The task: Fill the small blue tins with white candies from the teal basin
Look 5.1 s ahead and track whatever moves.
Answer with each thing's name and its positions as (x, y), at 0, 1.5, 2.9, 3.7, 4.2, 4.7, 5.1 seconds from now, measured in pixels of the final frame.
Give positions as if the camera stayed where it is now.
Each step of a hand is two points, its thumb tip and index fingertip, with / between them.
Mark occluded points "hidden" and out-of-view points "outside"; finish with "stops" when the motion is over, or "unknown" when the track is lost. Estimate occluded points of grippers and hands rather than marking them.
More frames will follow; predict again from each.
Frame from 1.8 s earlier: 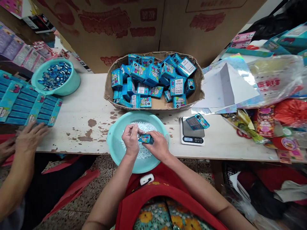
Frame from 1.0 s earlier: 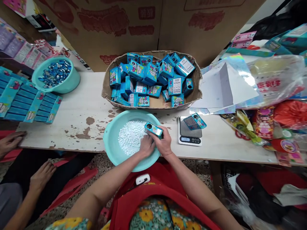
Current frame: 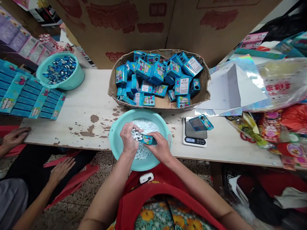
small blue candy tin: (146, 139) (177, 143) (233, 151) (230, 150) (229, 148) (229, 146) (229, 146)
left hand: (133, 124)/(134, 129) (149, 128)/(147, 129) (212, 112)/(202, 115) (209, 116)/(211, 117) (216, 115)/(218, 115) (211, 115)/(208, 117) (208, 113)/(209, 115)
right hand: (145, 145)/(146, 137) (182, 150)/(186, 139) (239, 153)/(244, 151) (235, 151)/(239, 149) (236, 149)/(238, 148) (234, 148)/(239, 146) (234, 146)/(238, 145)

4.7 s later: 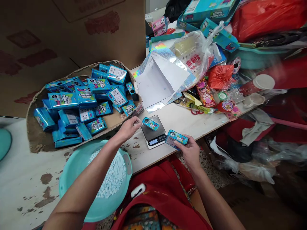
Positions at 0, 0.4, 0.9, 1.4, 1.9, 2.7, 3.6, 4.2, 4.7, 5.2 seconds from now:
small blue candy tin: (177, 139) (176, 138) (176, 137) (175, 137) (175, 138) (162, 125) (152, 127) stops
small blue candy tin: (151, 124) (151, 124) (151, 124) (151, 124) (151, 124) (140, 126) (121, 168) (104, 173) (88, 179) (31, 190)
left hand: (142, 125)/(142, 126) (141, 122)/(144, 122) (144, 121)/(150, 120) (141, 119)/(145, 119) (132, 131)/(134, 132) (138, 131)/(137, 131) (107, 194)/(109, 196) (81, 187)/(89, 182) (76, 193)/(79, 178) (29, 189)/(16, 191)
right hand: (176, 142)/(181, 136) (175, 141)/(180, 136) (175, 140)/(180, 134) (174, 140)/(179, 135) (173, 142)/(179, 136) (160, 129)/(165, 124) (109, 186)/(117, 168) (94, 187)/(98, 174) (78, 194)/(81, 179) (147, 135)/(158, 124)

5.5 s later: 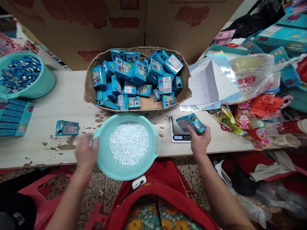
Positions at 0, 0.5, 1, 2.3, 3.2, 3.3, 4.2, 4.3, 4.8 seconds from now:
small blue candy tin: (191, 124) (147, 141) (138, 144) (137, 144) (190, 125) (190, 125) (190, 125) (190, 125) (160, 134)
left hand: (98, 138)/(91, 133) (147, 153)/(145, 152) (119, 137)/(122, 144) (115, 128)/(117, 136) (128, 154)/(126, 149) (127, 155)/(126, 150) (130, 154)/(128, 150) (130, 153)/(129, 149) (124, 126)/(137, 121)
right hand: (188, 127)/(197, 124) (146, 145)/(150, 137) (139, 148)/(139, 141) (137, 150)/(139, 141) (210, 141)/(211, 137) (210, 146)/(210, 143) (197, 144)/(201, 140) (192, 138)/(201, 132) (167, 140)/(167, 131)

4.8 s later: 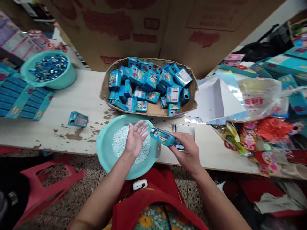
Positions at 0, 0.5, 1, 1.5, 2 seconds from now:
small blue candy tin: (162, 137) (150, 137) (190, 133) stops
left hand: (131, 124)/(143, 122) (130, 128)/(135, 129) (135, 142)/(133, 137) (130, 145)/(129, 141) (122, 153)/(122, 147)
right hand: (169, 143)/(169, 135) (154, 144)/(155, 135) (188, 137)/(193, 135) (208, 160)/(207, 156) (215, 165)/(207, 161)

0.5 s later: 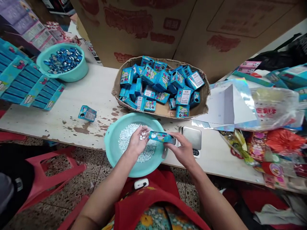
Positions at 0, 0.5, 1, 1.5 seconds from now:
small blue candy tin: (162, 137) (199, 137) stops
left hand: (141, 126)/(146, 128) (143, 141)/(141, 136) (138, 144)/(137, 139) (131, 151)/(130, 145)
right hand: (165, 144)/(167, 136) (197, 141)/(202, 139) (216, 166)/(215, 162) (224, 171)/(215, 166)

